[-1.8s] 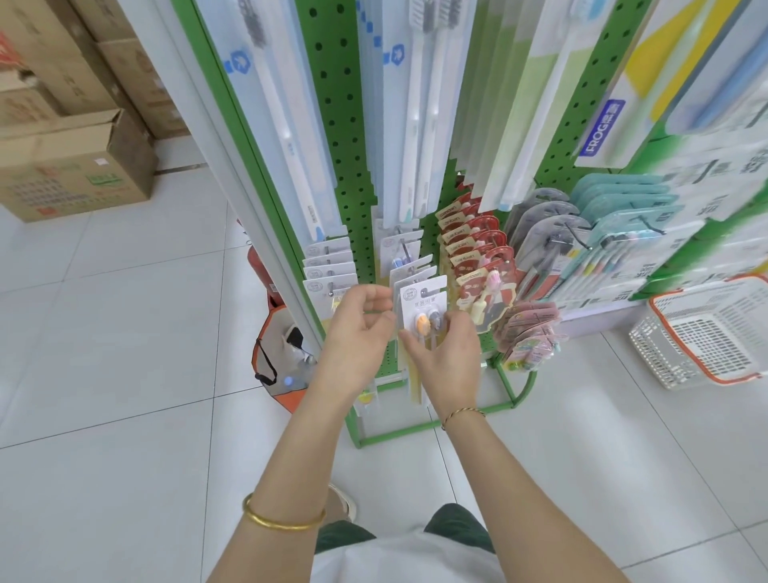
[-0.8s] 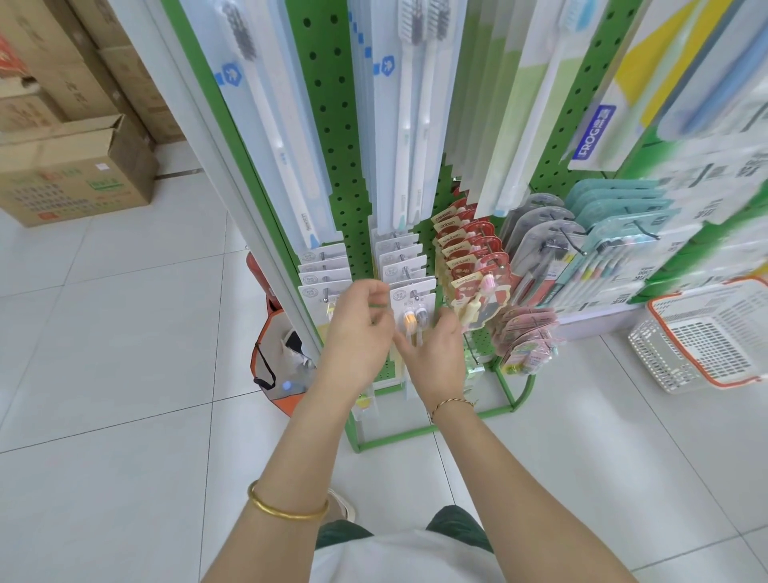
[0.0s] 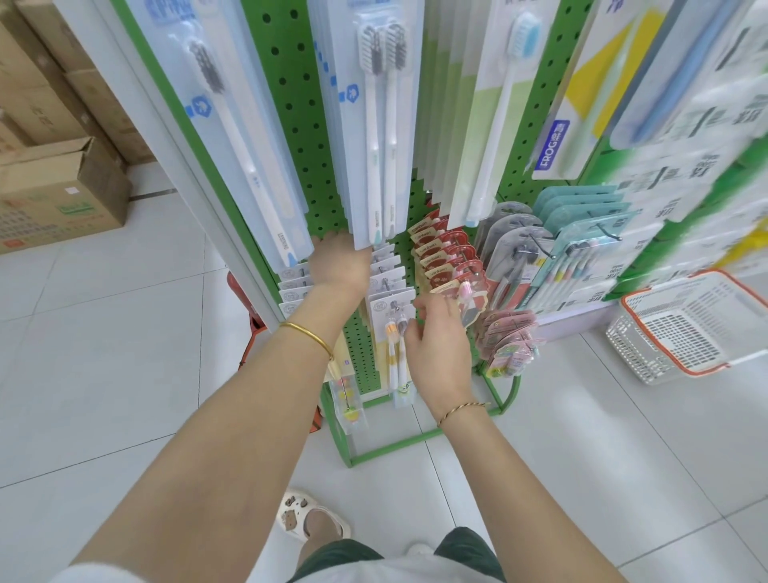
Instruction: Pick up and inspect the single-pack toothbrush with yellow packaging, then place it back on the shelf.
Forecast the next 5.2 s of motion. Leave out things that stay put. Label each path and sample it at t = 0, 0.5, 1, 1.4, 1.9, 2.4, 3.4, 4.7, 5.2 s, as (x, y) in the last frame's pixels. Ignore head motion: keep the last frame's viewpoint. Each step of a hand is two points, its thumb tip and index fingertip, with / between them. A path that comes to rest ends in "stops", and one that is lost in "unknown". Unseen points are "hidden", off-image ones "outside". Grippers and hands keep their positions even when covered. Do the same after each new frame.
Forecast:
blue and purple toothbrush twin pack: hidden hidden hidden (381, 356) (428, 380) (464, 355) (521, 332) (436, 374) (404, 358)
left hand: (349, 244)/(353, 255) (336, 294)/(336, 272) (348, 323)/(340, 309) (347, 319)/(351, 323) (400, 290)/(368, 264) (477, 360)/(452, 295) (473, 396)/(488, 358) (365, 313)/(372, 285) (343, 310)/(358, 285)
right hand: (417, 317)/(418, 299) (414, 318)/(414, 301) (415, 327)/(418, 311) (410, 329)/(412, 314) (431, 335)/(433, 352) (486, 314)/(478, 321) (533, 313)/(521, 316) (417, 365)/(438, 343) (379, 352)/(417, 339)

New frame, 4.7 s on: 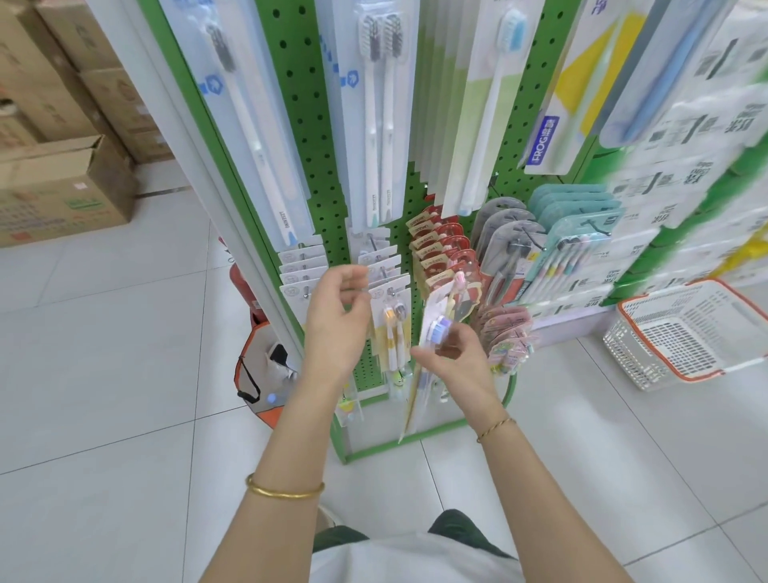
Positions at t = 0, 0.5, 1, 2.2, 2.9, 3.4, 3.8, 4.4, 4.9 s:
blue and purple toothbrush twin pack: (428, 356) (399, 344) (392, 325) (392, 333) stops
blue and purple toothbrush twin pack: hidden hidden hidden hidden hidden hidden (394, 344) (425, 361) (475, 331)
left hand: (361, 294)/(368, 266) (340, 291)/(355, 268) (336, 269)/(354, 251) (345, 224)/(352, 231) (340, 274)/(336, 266) (349, 310)/(342, 306) (354, 290)/(362, 299) (422, 288)/(397, 259) (464, 377)/(460, 326)
right hand: (411, 348)/(431, 329) (374, 338)/(411, 326) (368, 321)/(402, 313) (409, 323)/(424, 296) (402, 326)/(418, 297) (404, 325)/(418, 289) (413, 316)/(407, 303) (437, 305)/(434, 315) (513, 288)/(508, 293)

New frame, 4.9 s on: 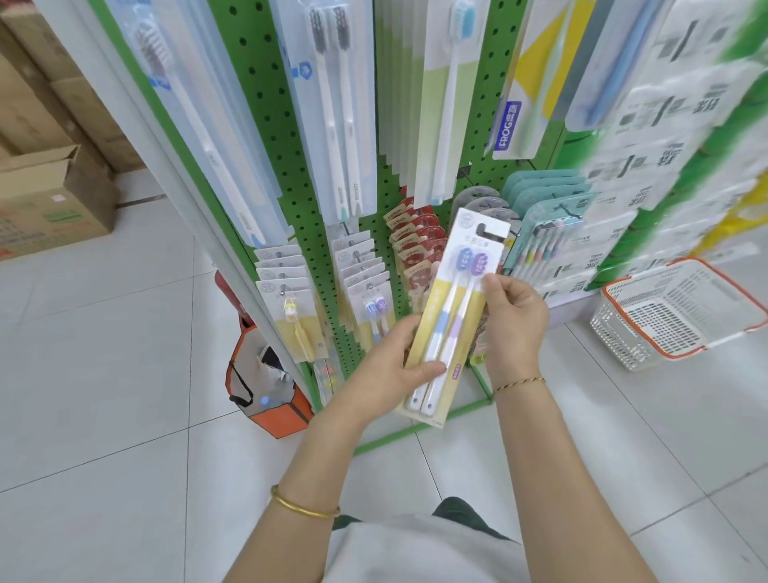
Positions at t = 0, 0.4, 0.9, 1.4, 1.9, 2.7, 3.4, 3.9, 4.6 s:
blue and purple toothbrush twin pack: (452, 319) (486, 300) (474, 299) (426, 331) (407, 358) (416, 361) (400, 346) (397, 351) (377, 330)
left hand: (444, 365)/(438, 315) (445, 387)/(443, 307) (433, 368)/(455, 333) (413, 299)/(405, 286) (400, 303)/(409, 289) (402, 293)/(398, 264) (345, 302)/(352, 278) (337, 308)/(343, 284) (331, 296)/(338, 272)
right hand: (488, 275)/(482, 280) (530, 279)/(520, 286) (496, 277)/(486, 282) (437, 310)/(434, 312) (416, 345)/(390, 337) (410, 348)/(395, 329) (378, 341)/(407, 312) (370, 344)/(412, 329) (350, 326)/(393, 314)

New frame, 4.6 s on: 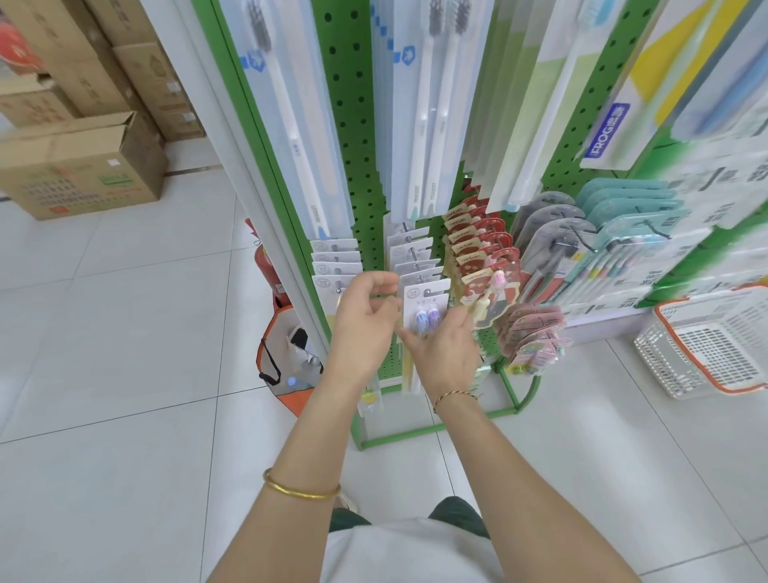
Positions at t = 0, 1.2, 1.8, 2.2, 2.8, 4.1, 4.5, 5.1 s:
blue and purple toothbrush twin pack: hidden hidden hidden hidden hidden (452, 347) (459, 347) (516, 332)
left hand: (388, 298)/(401, 274) (371, 241)/(384, 212) (382, 201)/(379, 197) (377, 206)/(374, 197) (389, 283)/(382, 277) (436, 277)/(424, 274) (456, 300)/(439, 277) (503, 372)/(494, 327)
right hand: (398, 327)/(443, 320) (440, 289)/(450, 271) (432, 287)/(443, 271) (438, 302)/(446, 285) (430, 313)/(440, 294) (464, 310)/(456, 322) (472, 308)/(460, 323) (547, 307)/(540, 309)

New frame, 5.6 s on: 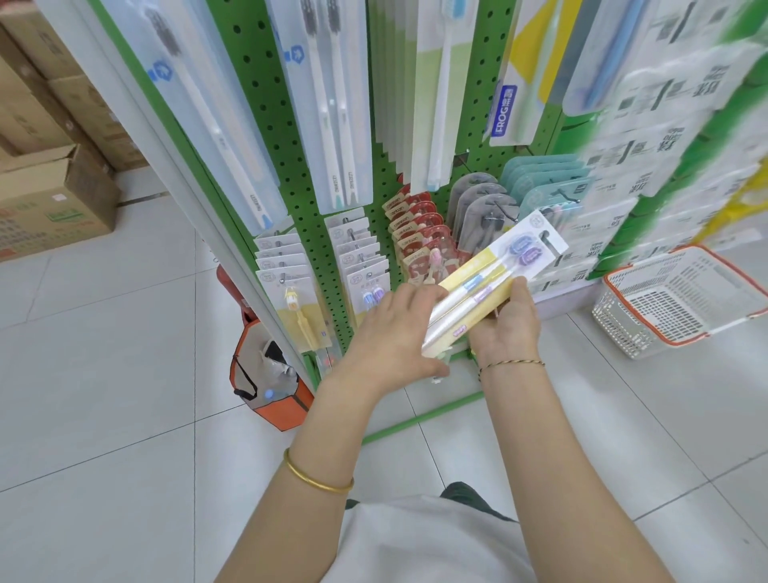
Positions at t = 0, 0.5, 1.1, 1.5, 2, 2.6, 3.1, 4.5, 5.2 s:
blue and purple toothbrush twin pack: (485, 284) (474, 271) (442, 276) (409, 301) (401, 304) (409, 307) (406, 313) (381, 314) (375, 310)
left hand: (447, 365)/(444, 287) (434, 328)/(446, 304) (430, 304)/(425, 324) (383, 266)/(386, 266) (391, 268)/(398, 269) (407, 256)/(413, 246) (408, 282)/(413, 270) (365, 308)/(365, 295) (366, 303)/(360, 282)
right hand: (508, 274)/(493, 270) (478, 267)/(459, 268) (447, 270)/(452, 275) (415, 296)/(404, 295) (409, 303)/(392, 294) (412, 300)/(408, 298) (403, 314)/(412, 309) (376, 323)/(392, 323) (377, 316)/(389, 312)

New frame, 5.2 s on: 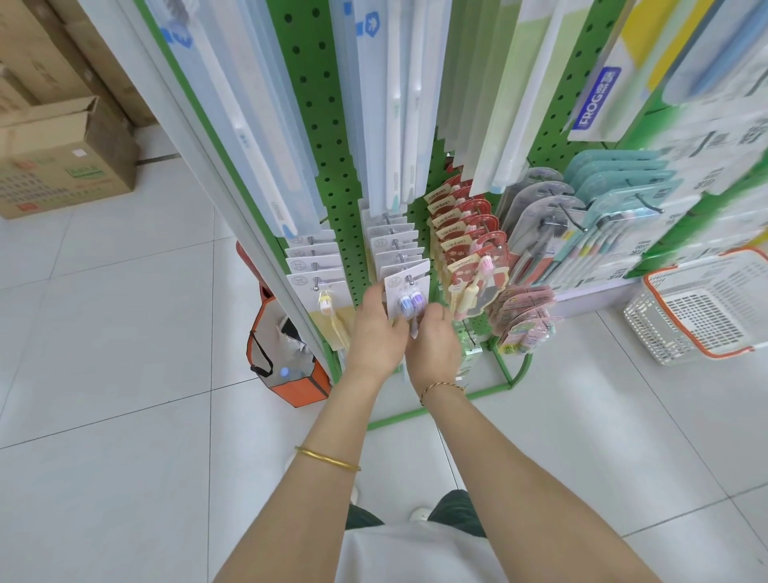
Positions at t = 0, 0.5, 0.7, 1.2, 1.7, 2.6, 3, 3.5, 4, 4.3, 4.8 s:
yellow single toothbrush pack: (331, 315) (331, 315) (331, 315) (331, 315) (327, 340) (377, 414) (414, 389) (479, 365) (467, 355) (457, 348) (402, 373)
left hand: (402, 310)/(396, 285) (400, 323)/(381, 297) (387, 339)/(383, 318) (291, 304)/(290, 286) (295, 290)/(292, 288) (345, 362)/(351, 378) (410, 421)/(406, 365) (420, 495)/(446, 379) (403, 403)/(444, 360) (417, 380)/(425, 381) (388, 326)/(404, 304)
right hand: (412, 322)/(424, 318) (406, 329)/(424, 324) (409, 332)/(423, 330) (346, 295)/(352, 280) (352, 302)/(342, 314) (391, 376)/(404, 416) (425, 368)/(432, 401) (505, 355)/(489, 389) (495, 350)/(489, 357) (468, 357)/(467, 375) (383, 421)/(395, 378)

